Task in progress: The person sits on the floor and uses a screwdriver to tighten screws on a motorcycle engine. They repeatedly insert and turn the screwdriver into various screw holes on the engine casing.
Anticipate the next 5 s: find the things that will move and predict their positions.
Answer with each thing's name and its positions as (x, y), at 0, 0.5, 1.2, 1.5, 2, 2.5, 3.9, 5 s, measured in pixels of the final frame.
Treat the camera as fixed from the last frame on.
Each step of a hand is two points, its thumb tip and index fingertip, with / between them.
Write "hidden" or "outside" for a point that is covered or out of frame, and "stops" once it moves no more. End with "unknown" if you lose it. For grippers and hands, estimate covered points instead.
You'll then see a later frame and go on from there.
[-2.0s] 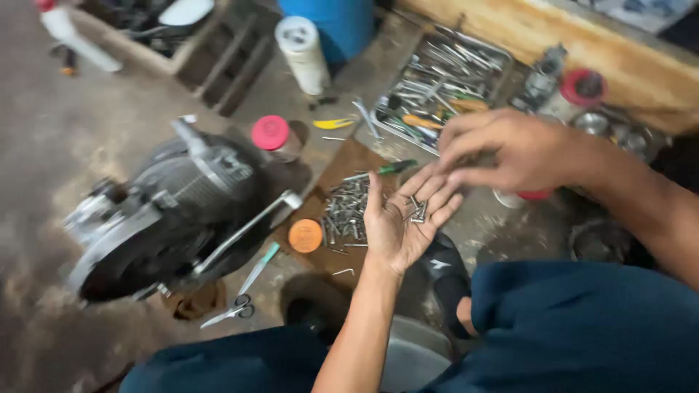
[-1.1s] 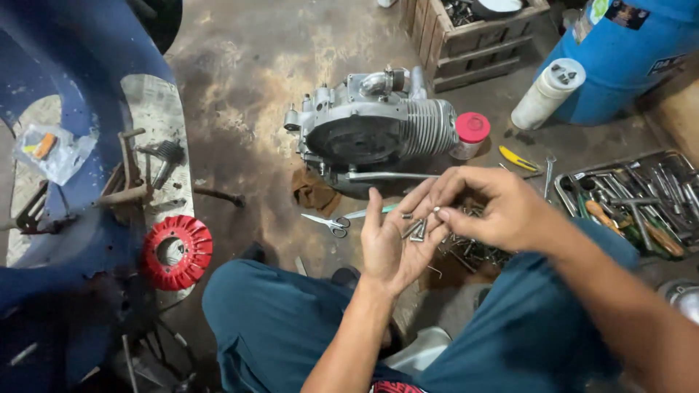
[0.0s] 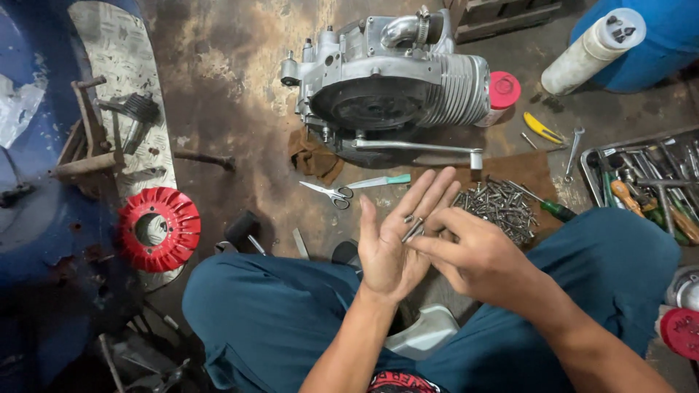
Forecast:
green-handled screwdriver: (546, 205) (546, 205) (546, 205) (546, 205) (546, 205) (546, 205) (546, 205) (573, 203)
handful of silver screws: (412, 228) (412, 234) (404, 231) (403, 231) (399, 232) (402, 248) (360, 218) (446, 209)
small silver screw: hidden hidden hidden (433, 219) (435, 217) (440, 228) (387, 194) (469, 199)
left hand: (354, 203)/(432, 170) (365, 206)/(434, 186) (383, 203)/(424, 193) (414, 211)/(428, 212) (431, 221)/(431, 212) (435, 235)/(435, 224) (394, 203)/(382, 188) (467, 204)/(466, 198)
right hand: (424, 251)/(414, 245) (420, 255)/(415, 251) (416, 249)/(406, 241) (430, 224)/(428, 215) (440, 219)/(439, 207) (441, 227)/(446, 225) (392, 180)/(395, 185) (571, 218)/(583, 213)

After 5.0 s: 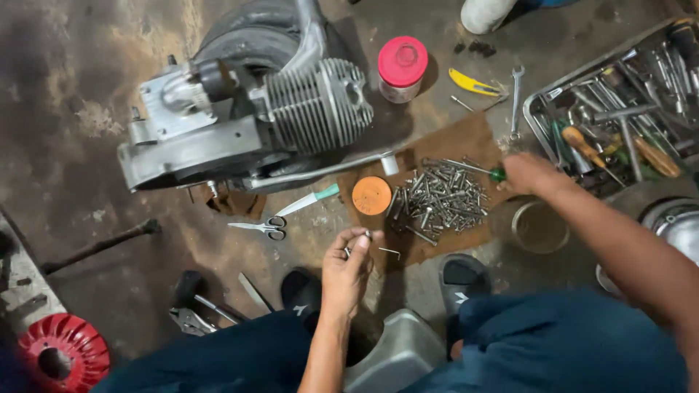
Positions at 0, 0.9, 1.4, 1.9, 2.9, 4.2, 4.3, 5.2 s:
green-handled screwdriver: (496, 174) (451, 234) (437, 251) (395, 259) (309, 243) (294, 236) stops
handful of silver screws: (346, 252) hidden hidden (306, 259) hidden hidden hidden hidden
small silver screw: (367, 234) (356, 240) (346, 251) (330, 240) (276, 191) (281, 172) stops
left hand: (365, 241)/(364, 232) (352, 253)/(353, 237) (337, 260)/(342, 248) (324, 249)/(329, 237) (268, 192)/(277, 186) (272, 185)/(287, 188) (270, 185)/(286, 186) (260, 185)/(273, 181)
right hand: (500, 188)/(512, 177) (493, 242)/(468, 210) (485, 259)/(453, 224) (442, 259)/(411, 233) (324, 251)/(320, 261) (313, 239)/(301, 243) (313, 238)/(302, 243) (314, 234)/(300, 239)

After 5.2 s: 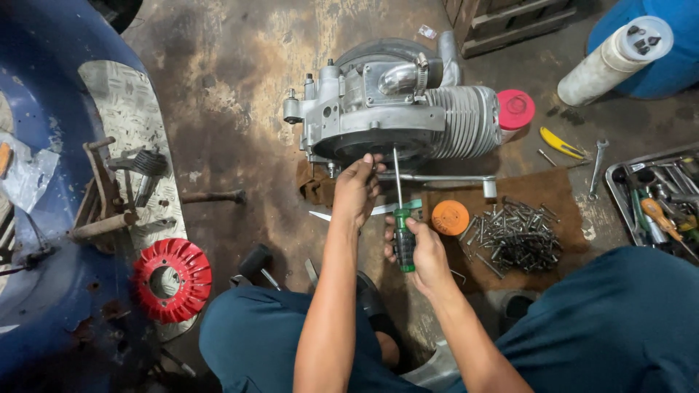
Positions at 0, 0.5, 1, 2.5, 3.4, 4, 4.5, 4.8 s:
left hand: (369, 156)/(379, 157) (376, 159)/(386, 157) (377, 160)/(386, 156) (355, 153)/(372, 163) (326, 80)/(327, 100) (308, 85)/(318, 101) (328, 152)/(333, 141) (350, 163)/(357, 155)
right hand: (410, 218)/(391, 220) (411, 220)/(392, 222) (410, 221)/(390, 222) (413, 217)/(400, 220) (405, 220)/(407, 220) (388, 220)/(390, 219) (404, 221)/(397, 216) (391, 229)/(393, 221)

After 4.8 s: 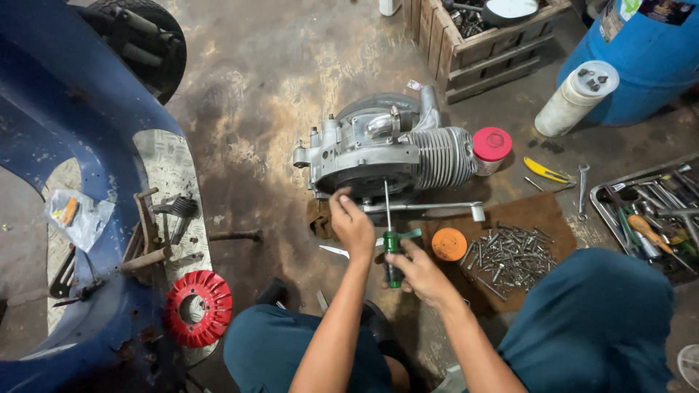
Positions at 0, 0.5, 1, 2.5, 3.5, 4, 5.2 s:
green-handled screwdriver: (390, 234) (393, 234) (397, 234) (393, 236) (414, 251) (445, 237) (451, 247)
left hand: (343, 197)/(350, 189) (402, 200)/(395, 205) (391, 195)/(395, 203) (391, 183)/(384, 188) (385, 190)/(387, 192) (388, 214)/(402, 212) (391, 219)/(399, 212)
right hand: (384, 254)/(387, 247) (382, 257)/(390, 250) (398, 224)/(382, 236) (382, 224)/(389, 232) (409, 237)/(401, 246) (416, 235)/(412, 220) (416, 243)/(413, 239)

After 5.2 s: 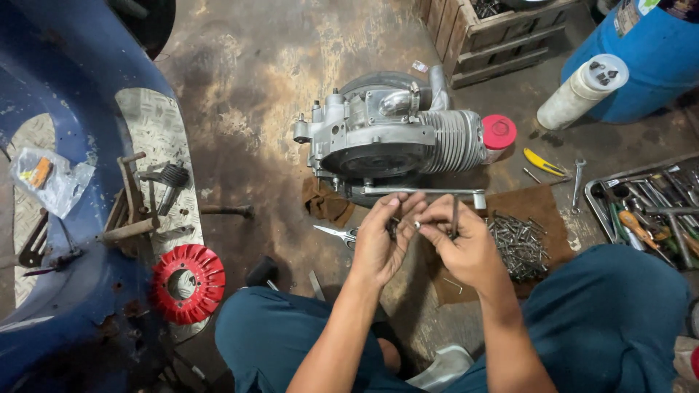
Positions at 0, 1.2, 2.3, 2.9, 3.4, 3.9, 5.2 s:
green-handled screwdriver: (454, 231) (438, 229) (395, 230) (409, 231) (403, 228) (399, 225) (401, 218)
small silver screw: (417, 224) (409, 214) (358, 186) (380, 190) (395, 173) (395, 173) (395, 164)
left hand: (393, 201)/(401, 194) (399, 203)/(413, 211) (351, 175)/(359, 187) (377, 181)/(377, 190) (392, 174)/(390, 178) (391, 171)/(387, 175) (340, 158)/(330, 142)
right hand: (419, 226)/(416, 221) (411, 220)/(408, 208) (391, 247)/(384, 212) (406, 248)/(400, 220) (393, 238)/(401, 226) (395, 230)/(395, 220) (400, 224)/(404, 225)

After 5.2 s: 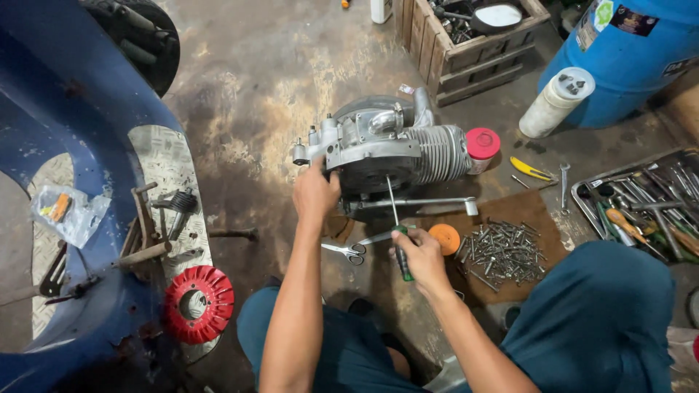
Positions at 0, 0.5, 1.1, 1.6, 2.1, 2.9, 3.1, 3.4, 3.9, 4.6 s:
right hand: (396, 233)/(402, 234) (397, 234)/(399, 236) (397, 235)/(396, 234) (392, 239)/(395, 236) (408, 233)/(392, 235) (395, 240)/(396, 239) (406, 233)/(386, 238) (406, 236)/(384, 242) (406, 236)/(395, 242) (404, 238)/(394, 241)

